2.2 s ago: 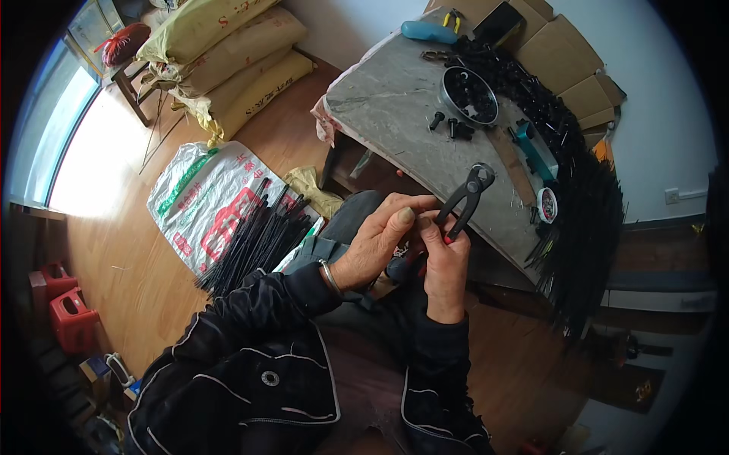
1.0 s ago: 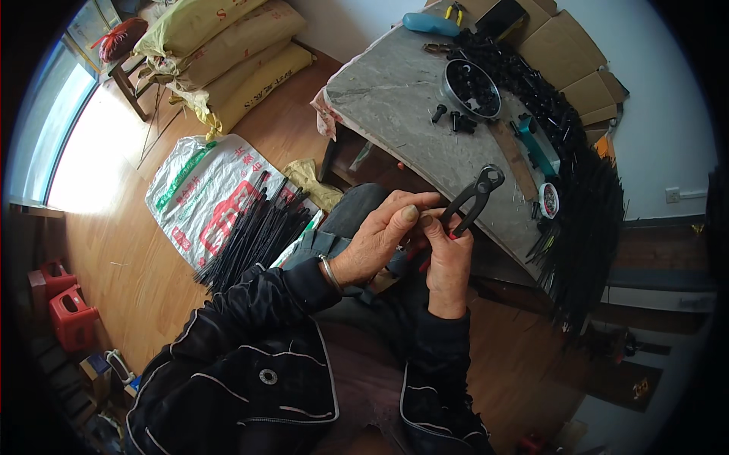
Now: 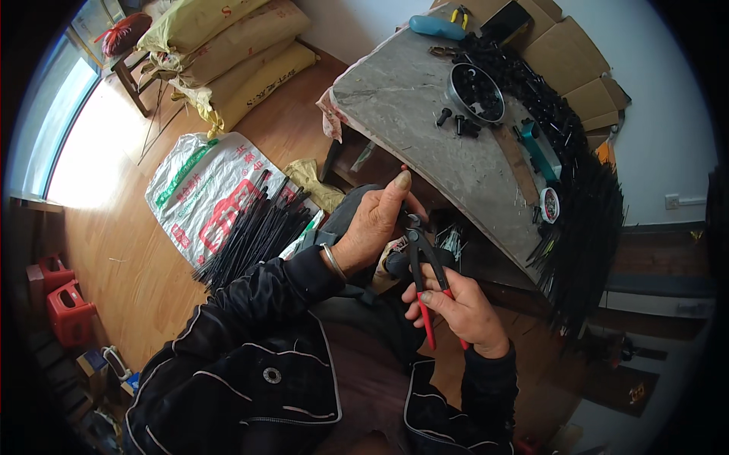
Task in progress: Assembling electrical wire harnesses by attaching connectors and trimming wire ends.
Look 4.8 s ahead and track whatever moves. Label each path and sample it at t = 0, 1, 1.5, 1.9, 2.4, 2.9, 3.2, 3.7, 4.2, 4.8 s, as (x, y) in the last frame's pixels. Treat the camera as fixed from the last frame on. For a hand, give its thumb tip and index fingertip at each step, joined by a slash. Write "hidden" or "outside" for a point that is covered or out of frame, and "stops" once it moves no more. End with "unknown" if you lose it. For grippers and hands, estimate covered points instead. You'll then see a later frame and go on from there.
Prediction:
red-handled cutting pincers: (431, 284) (460, 282) (499, 183) (496, 181) (507, 200) stops
black rod bundle with plastic connector: (401, 245) (424, 253) (319, 226) (282, 215) hidden hidden hidden hidden hidden hidden
bunch of thin black rods: hidden hidden hidden hidden hidden (584, 231) (572, 227) (613, 229) (608, 173) (591, 89)
left hand: (403, 174)/(420, 219) (439, 194)/(441, 230) unknown
right hand: (426, 292)/(413, 273) (449, 289)/(443, 277) (496, 190)/(508, 180) (499, 193)/(510, 183) (564, 203)/(574, 213) (587, 208)/(586, 215) (567, 206)/(572, 213) (622, 201)/(618, 203) (607, 175)/(600, 167) (515, 137)/(505, 140)

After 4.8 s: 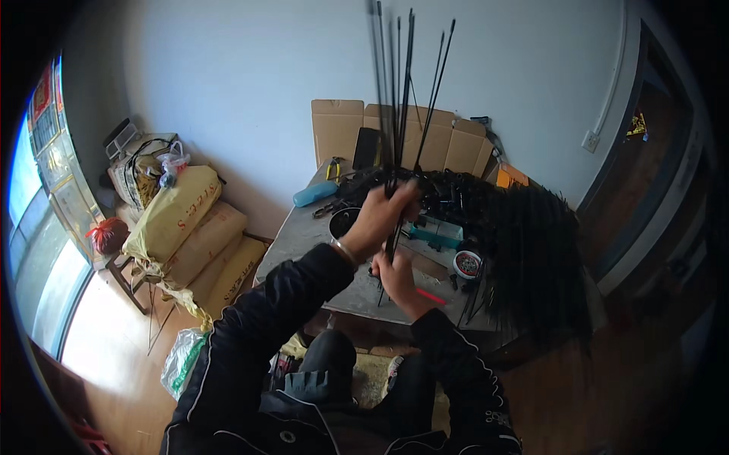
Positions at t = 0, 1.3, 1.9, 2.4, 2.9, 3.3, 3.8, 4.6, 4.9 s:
bunch of thin black rods: (398, 171) (382, 215) (391, 226) (397, 238) (384, 237) (394, 280) (397, 280) (394, 277) (393, 275)
left hand: (411, 176)/(418, 193) (394, 193)/(403, 192) (400, 231)/(412, 219) (404, 255)/(417, 250) (389, 287)/(406, 285) (394, 320)/(404, 317) (375, 308)/(374, 296) (409, 275)/(416, 263) (408, 275)/(417, 263)
right hand: (378, 246)/(376, 252) (417, 270)/(419, 261) (415, 246)/(415, 229) (432, 303)/(437, 284) (397, 261)/(392, 246) (420, 248)/(404, 229) (403, 256)/(390, 260) (436, 225)/(438, 223) (437, 226)/(439, 225)

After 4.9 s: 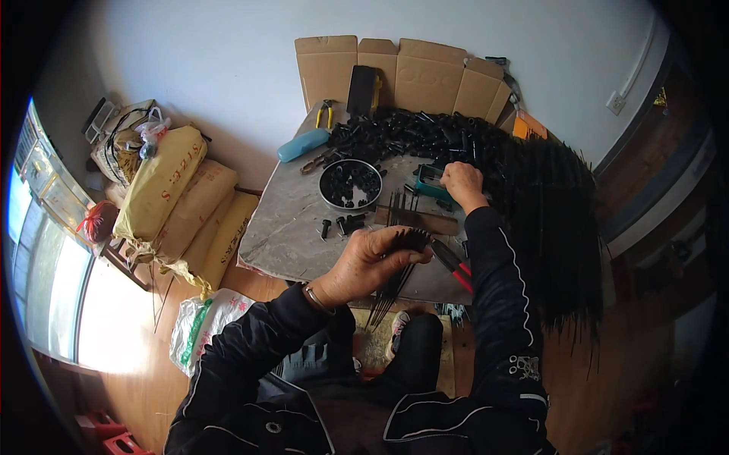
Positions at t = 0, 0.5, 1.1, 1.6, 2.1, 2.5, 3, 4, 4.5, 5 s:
bunch of thin black rods: (396, 256) (393, 261) (396, 262) (398, 264) (399, 270) (394, 273) (396, 278) (409, 269) (401, 285) (409, 284)
short thin metal wire: hidden (442, 236) (442, 238) (435, 237) (435, 236) (430, 237) (423, 235) (406, 241) (424, 251) hidden
left hand: (415, 257)/(427, 240) (411, 248)/(420, 235) (415, 248)/(425, 234) (417, 251)/(429, 237) (421, 257)/(433, 240) (419, 264)/(430, 245) (416, 276)/(429, 241) (406, 303)/(413, 252) (408, 307)/(411, 255) (402, 321)/(407, 266)
right hand: (447, 179)/(449, 178) (459, 224)/(461, 220) (457, 245)/(457, 238) (455, 244)/(452, 236) (464, 238)/(456, 232) (450, 239)/(446, 232) (428, 247)/(437, 235) (413, 225)/(419, 226) (427, 233)/(428, 236) (449, 182)/(450, 181)

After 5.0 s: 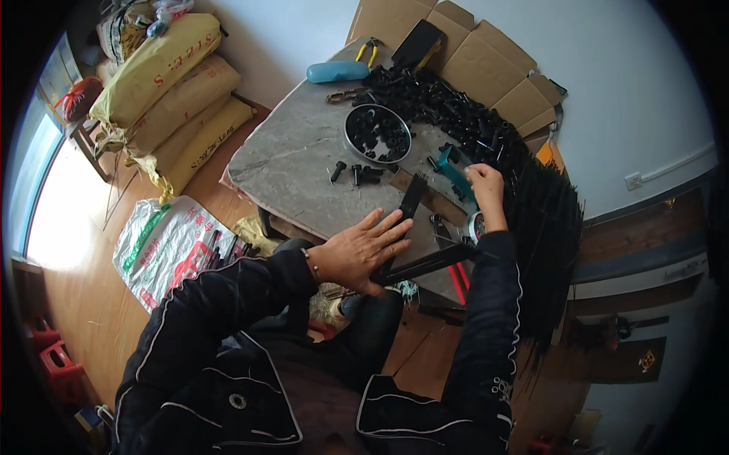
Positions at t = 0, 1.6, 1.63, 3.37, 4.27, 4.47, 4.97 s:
right hand: (468, 171)/(468, 170) (447, 196)/(443, 190) (448, 196)/(443, 190) (442, 188)/(441, 181) (450, 194)/(450, 191) (447, 196)/(447, 192) (436, 184)/(433, 180)

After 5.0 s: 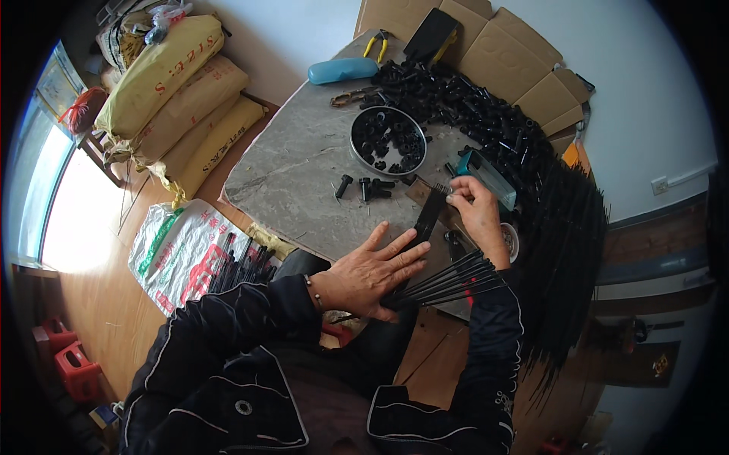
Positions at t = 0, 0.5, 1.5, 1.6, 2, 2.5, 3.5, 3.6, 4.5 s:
short thin metal wire: (450, 191) (450, 195) (451, 202) (450, 201) (450, 203) (451, 202) (455, 208) (454, 207) (454, 200)
right hand: (455, 194)/(452, 189) (488, 178)/(490, 179) (461, 207)/(459, 203) (462, 207)/(460, 202) (462, 207)/(459, 202) (464, 208)/(461, 201) (467, 211)/(466, 206) (466, 210)/(464, 206) (458, 202)/(458, 190)

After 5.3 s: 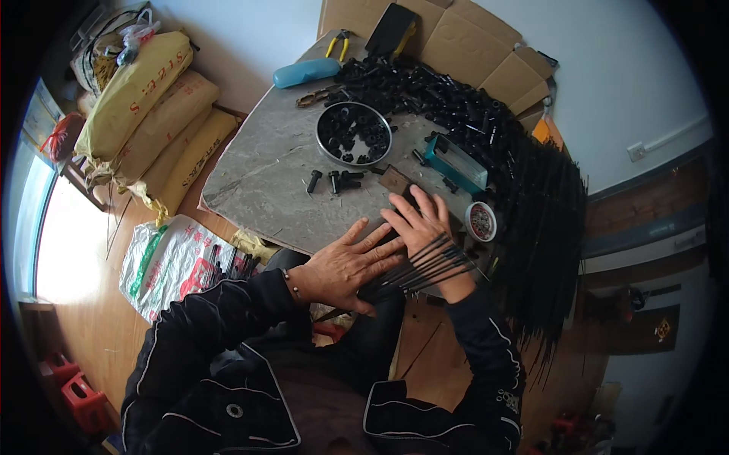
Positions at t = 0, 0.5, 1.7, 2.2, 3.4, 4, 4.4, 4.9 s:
bunch of thin black rods: (399, 271) (301, 192) (388, 268) (359, 298) (363, 343) (375, 320) (383, 315) (383, 315)
left hand: (374, 313)/(400, 257) (306, 108)/(322, 123) (384, 301)/(388, 307) (365, 322)/(375, 316) (375, 337)/(390, 319) (446, 109)/(436, 118) (448, 119)/(435, 112) (396, 105)/(391, 98)
right hand: (403, 230)/(395, 212) (347, 324)/(330, 310) (329, 327)/(329, 319) (310, 364)/(309, 353) (356, 339)/(351, 326) (364, 327)/(354, 316) (371, 322)/(363, 312) (371, 321)/(360, 312)

